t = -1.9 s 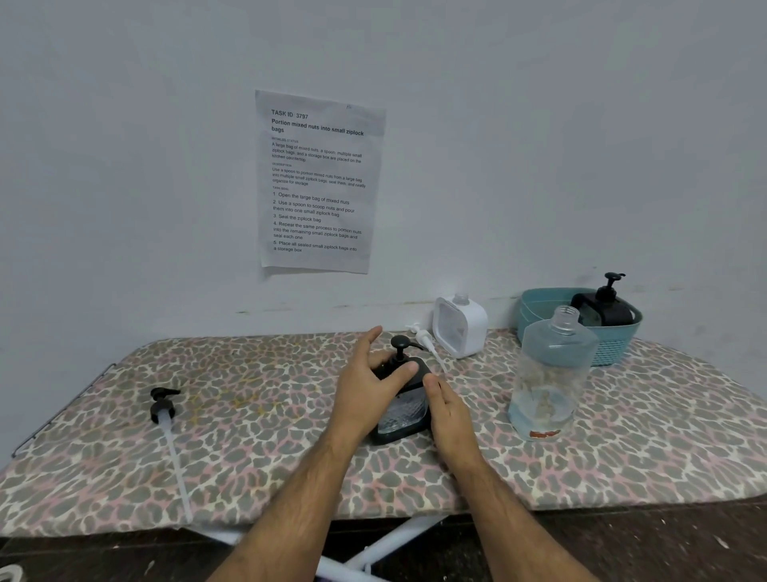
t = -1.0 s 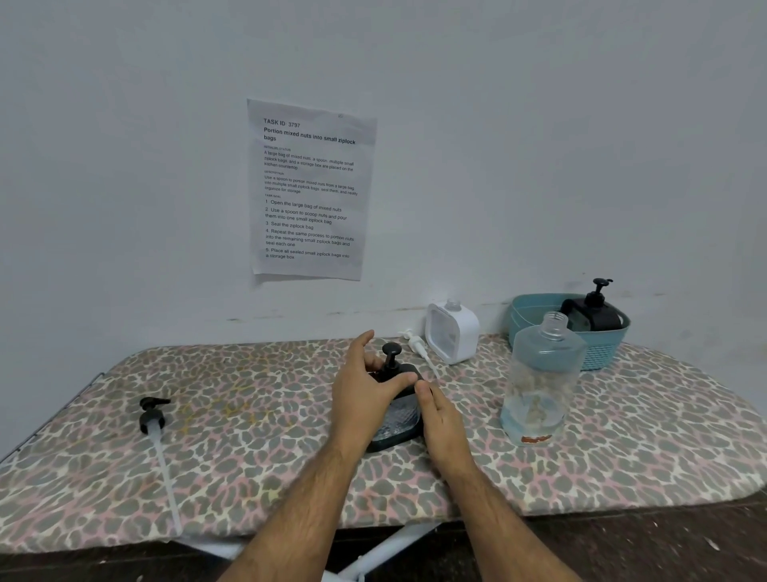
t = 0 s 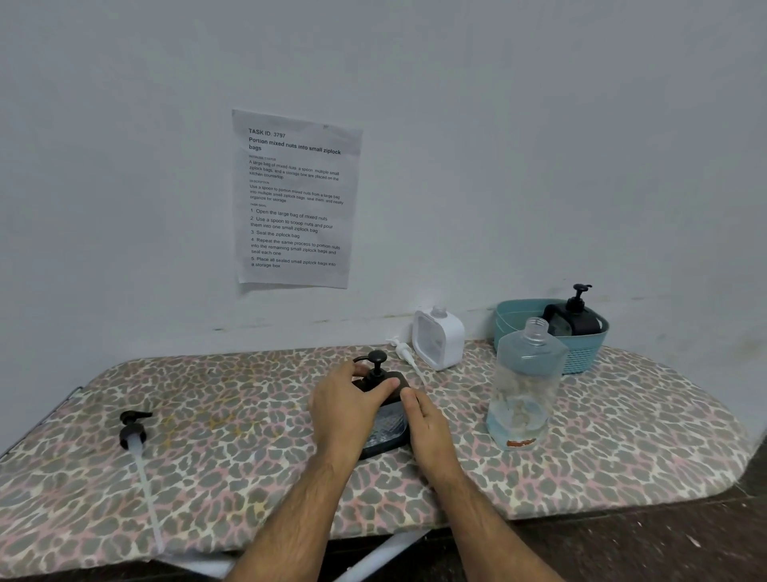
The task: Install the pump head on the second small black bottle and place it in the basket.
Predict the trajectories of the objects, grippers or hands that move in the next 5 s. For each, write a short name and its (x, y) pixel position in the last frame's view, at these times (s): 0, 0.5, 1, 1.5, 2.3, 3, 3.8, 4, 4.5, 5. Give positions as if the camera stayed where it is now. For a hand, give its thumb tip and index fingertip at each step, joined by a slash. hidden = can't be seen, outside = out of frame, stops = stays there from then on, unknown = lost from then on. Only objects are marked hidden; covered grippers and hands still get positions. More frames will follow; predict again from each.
small black pump bottle: (382, 416) (383, 417) (385, 418) (386, 415) (379, 415) (377, 416) (387, 399) (398, 356) (478, 258) (539, 270)
left hand: (396, 373)/(371, 368) (394, 376)/(374, 367) (398, 371)/(372, 366) (395, 372)/(383, 375) (389, 383)/(389, 372) (372, 409)/(350, 375) (358, 398)/(352, 365) (367, 348)/(369, 322) (442, 246)/(453, 225) (503, 257)/(513, 247)
right hand: (400, 388)/(388, 396) (399, 386)/(389, 398) (396, 381)/(393, 364) (399, 387)/(392, 368) (402, 388)/(395, 371) (398, 381)/(396, 362) (413, 392)/(410, 358) (422, 347)/(423, 320) (496, 246)/(502, 232) (547, 263)/(561, 253)

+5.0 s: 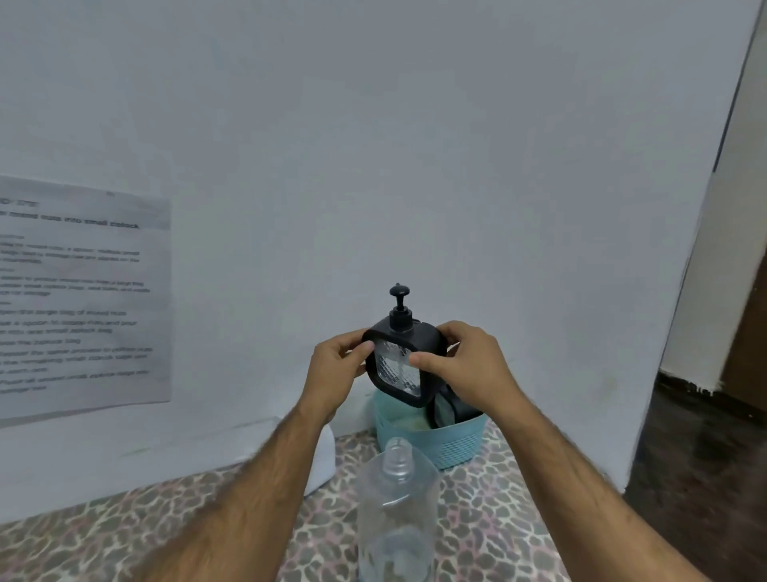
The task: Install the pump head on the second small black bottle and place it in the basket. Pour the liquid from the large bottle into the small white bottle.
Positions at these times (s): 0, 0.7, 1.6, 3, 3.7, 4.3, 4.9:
small black pump bottle: (404, 361) (431, 391) (428, 405) (422, 408) stops
small white bottle: (321, 456) (321, 456) (321, 456) (321, 456) (303, 444) (276, 453) outside
left hand: (367, 344)/(377, 331) (411, 357)/(421, 375) (422, 391)/(413, 404) (318, 362)/(317, 350) (277, 413)/(269, 407) (248, 445)/(228, 416) outside/(170, 551)
right hand: (410, 355)/(425, 340) (429, 390)/(446, 390) (425, 415)/(445, 403) (373, 323)/(374, 316) (302, 459)/(350, 415) (288, 464)/(310, 432) outside/(239, 533)

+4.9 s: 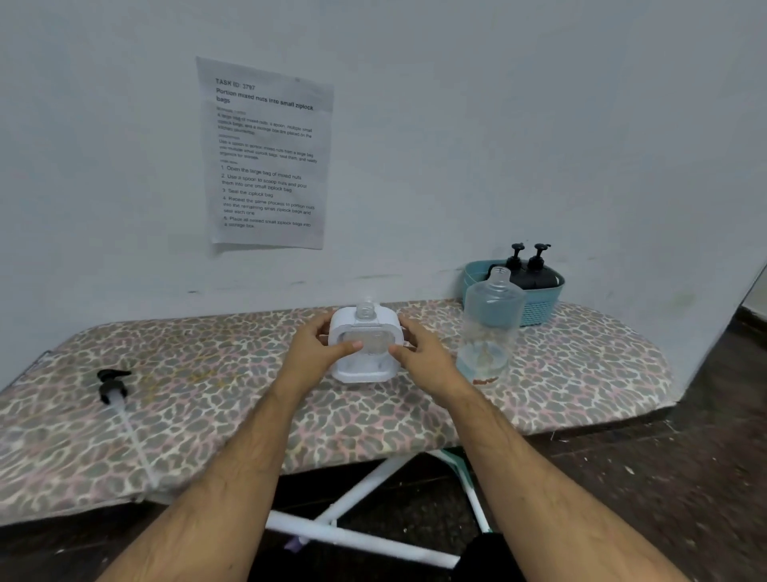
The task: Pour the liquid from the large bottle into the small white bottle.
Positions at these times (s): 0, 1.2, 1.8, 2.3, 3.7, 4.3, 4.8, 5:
small white bottle: (366, 343) (363, 363) stops
large clear plastic bottle: (490, 328) (490, 328) (443, 333) (424, 344) (424, 335) (423, 333) stops
left hand: (361, 345)/(349, 317) (365, 373)/(339, 347) stops
right hand: (390, 346)/(388, 315) (449, 340)/(528, 319) (414, 353)/(470, 303) (413, 374)/(434, 298) (421, 363)/(417, 284) (420, 363)/(412, 284) (421, 356)/(408, 282) (421, 356)/(408, 280)

